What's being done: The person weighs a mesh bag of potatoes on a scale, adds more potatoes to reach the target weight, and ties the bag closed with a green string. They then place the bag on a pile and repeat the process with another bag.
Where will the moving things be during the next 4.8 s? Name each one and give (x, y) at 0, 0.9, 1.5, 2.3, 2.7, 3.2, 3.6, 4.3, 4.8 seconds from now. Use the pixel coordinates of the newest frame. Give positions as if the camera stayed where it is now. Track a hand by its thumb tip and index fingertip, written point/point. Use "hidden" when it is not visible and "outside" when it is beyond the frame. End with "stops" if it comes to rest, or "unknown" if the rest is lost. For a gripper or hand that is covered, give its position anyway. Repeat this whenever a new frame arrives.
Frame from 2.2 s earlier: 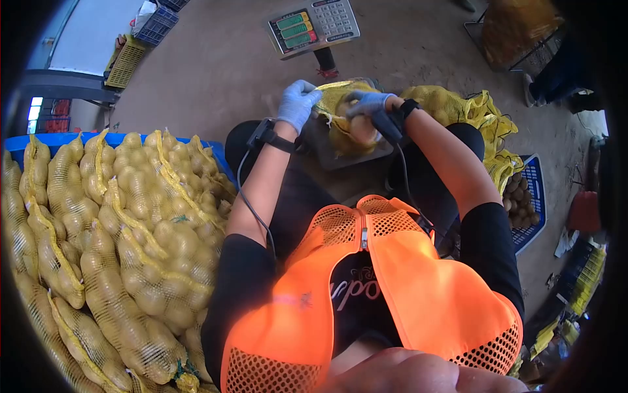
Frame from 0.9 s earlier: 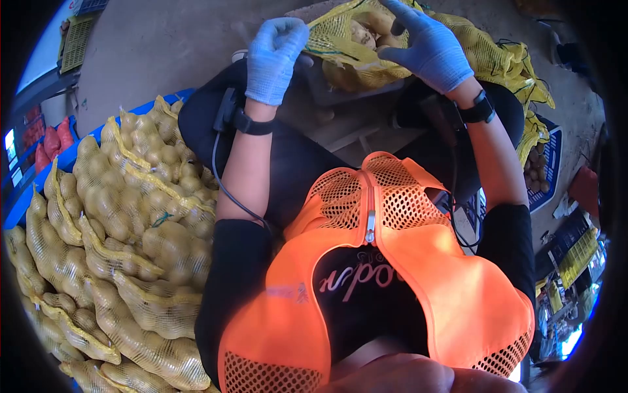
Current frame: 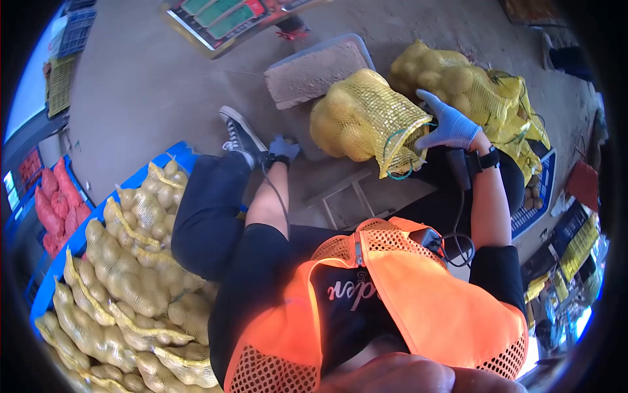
yellow mesh bag of potatoes: (365, 120) (362, 134) (353, 129) (353, 122) stops
white paper slip: hidden hidden hidden hidden (488, 214) (488, 214) (492, 207) (529, 251) (360, 280)
left hand: (297, 147)/(281, 135) (353, 150)/(331, 126) (321, 174)/(297, 155) (184, 197)/(164, 192) (205, 187)/(193, 183) (209, 189)/(197, 183) (206, 189)/(192, 185) (212, 207)/(201, 197) (330, 241)/(328, 231)
right hand: (419, 141)/(418, 94) (422, 115)/(414, 109) (396, 108)/(397, 107) (585, 179)/(590, 161) (535, 221)/(533, 219) (512, 207)/(508, 208) (479, 197)/(486, 191) (525, 248)/(526, 240) (460, 228)/(482, 172)

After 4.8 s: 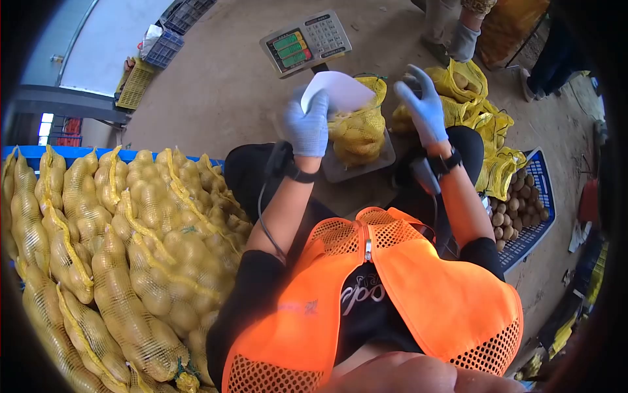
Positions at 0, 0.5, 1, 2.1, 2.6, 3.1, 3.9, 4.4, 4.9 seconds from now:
yellow mesh bag of potatoes: (357, 128) (363, 124) (363, 124) (345, 116) (376, 129) (372, 124) (357, 131) (357, 132) (363, 130)
white paper slip: (337, 90) (355, 112) (364, 108) hidden hidden hidden hidden hidden hidden
left hand: (326, 93)/(326, 89) (356, 112)/(343, 107) (359, 97)/(346, 98) (313, 94)/(311, 95) (399, 162)/(398, 160) (351, 130)/(345, 132) (340, 106)/(339, 121) (344, 81)/(351, 93) (357, 118)/(351, 130)
right hand: (392, 91)/(398, 74) (385, 90)/(385, 91) (380, 76)/(375, 91) (360, 93)/(360, 96) (330, 105)/(337, 103) (352, 115)/(355, 107) (367, 86)/(353, 94) (363, 121)/(362, 112) (367, 88)/(362, 101)

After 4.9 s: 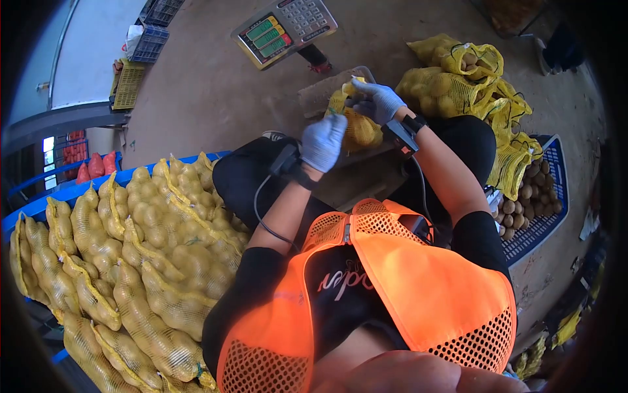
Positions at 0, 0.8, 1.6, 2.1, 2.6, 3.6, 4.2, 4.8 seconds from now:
left hand: (343, 119)/(339, 129) (336, 100)/(339, 94) (331, 101)/(329, 97) (348, 84)/(355, 78) (359, 111)/(355, 112) (349, 103)/(345, 97) (346, 96)/(341, 91) (331, 116)/(326, 123)
right hand: (355, 78)/(351, 91) (347, 107)/(345, 90) (351, 88)/(348, 88) (348, 108)/(342, 96) (351, 82)/(353, 82) (355, 88)/(357, 86) (354, 84)/(352, 88) (341, 88)/(345, 90)

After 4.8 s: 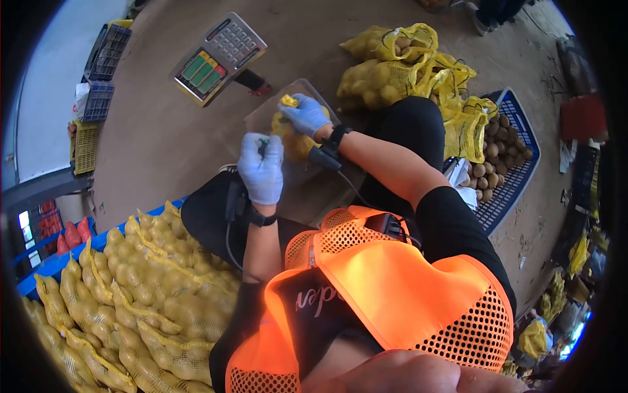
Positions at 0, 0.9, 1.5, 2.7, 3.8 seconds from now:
yellow mesh bag of potatoes: (296, 133) (166, 174) (158, 162) stops
yellow mesh bag of potatoes: (392, 43) (392, 43) (376, 44) (295, 144) (274, 139)
left hand: (274, 137)/(271, 145) (145, 210)/(149, 178) (230, 129)/(242, 129) (267, 155)/(289, 144) (238, 143)/(236, 136)
right hand: (280, 106)/(285, 107) (188, 192)/(167, 149) (403, 19)/(397, 27) (232, 113)/(237, 111) (277, 94)/(288, 75)

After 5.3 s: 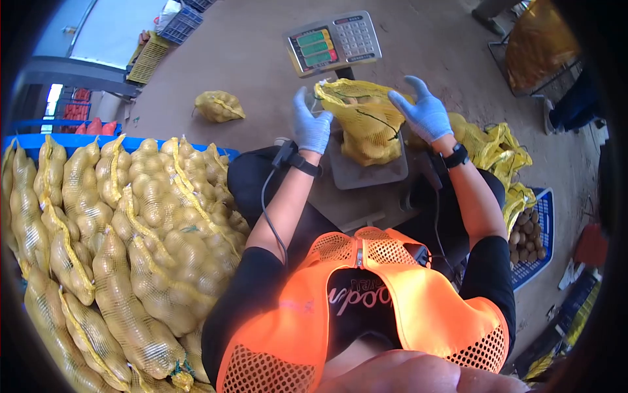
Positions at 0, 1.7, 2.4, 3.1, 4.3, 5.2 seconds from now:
yellow mesh bag of potatoes: (365, 122) (370, 124) (377, 132) (390, 129) (381, 124) (387, 123)
left hand: (328, 112)/(308, 88) (372, 123)/(371, 106) (370, 120)/(372, 109) (377, 109)/(370, 86) (375, 87)/(362, 84) (325, 94)/(315, 81)
right hand: (396, 95)/(412, 80) (401, 89)/(401, 95) (393, 95)/(394, 101) (407, 83)/(400, 95) (406, 78)/(406, 94) (410, 87)/(406, 93)

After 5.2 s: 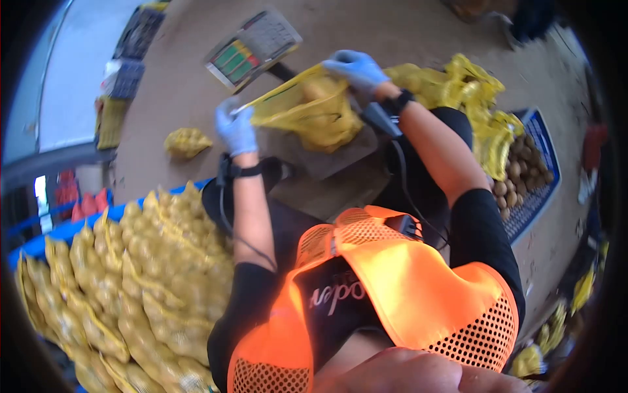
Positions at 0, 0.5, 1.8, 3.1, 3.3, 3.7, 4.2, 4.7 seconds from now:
yellow mesh bag of potatoes: (316, 110) (318, 114) (323, 117) (323, 114) (316, 116) (301, 130) (303, 126) (307, 129)
white paper slip: hidden (534, 219) (483, 210) (511, 206) (510, 160) (225, 88) (302, 115) (305, 111)
small round potato: hidden hidden hidden hidden hidden (248, 61) (287, 119) (284, 117)
left hand: (249, 107)/(236, 98) (242, 122)/(238, 118) (259, 128)/(255, 123) (265, 129)/(261, 126) (262, 123)/(259, 121) (258, 121)/(253, 118) (255, 116)/(250, 112) (261, 118)/(257, 113)
right hand: (323, 64)/(326, 70) (514, 86)/(514, 82) (494, 214)/(493, 209) (526, 199)/(523, 194) (535, 161)/(528, 144) (260, 86)/(254, 70) (309, 118)/(306, 106) (323, 97)/(328, 79)

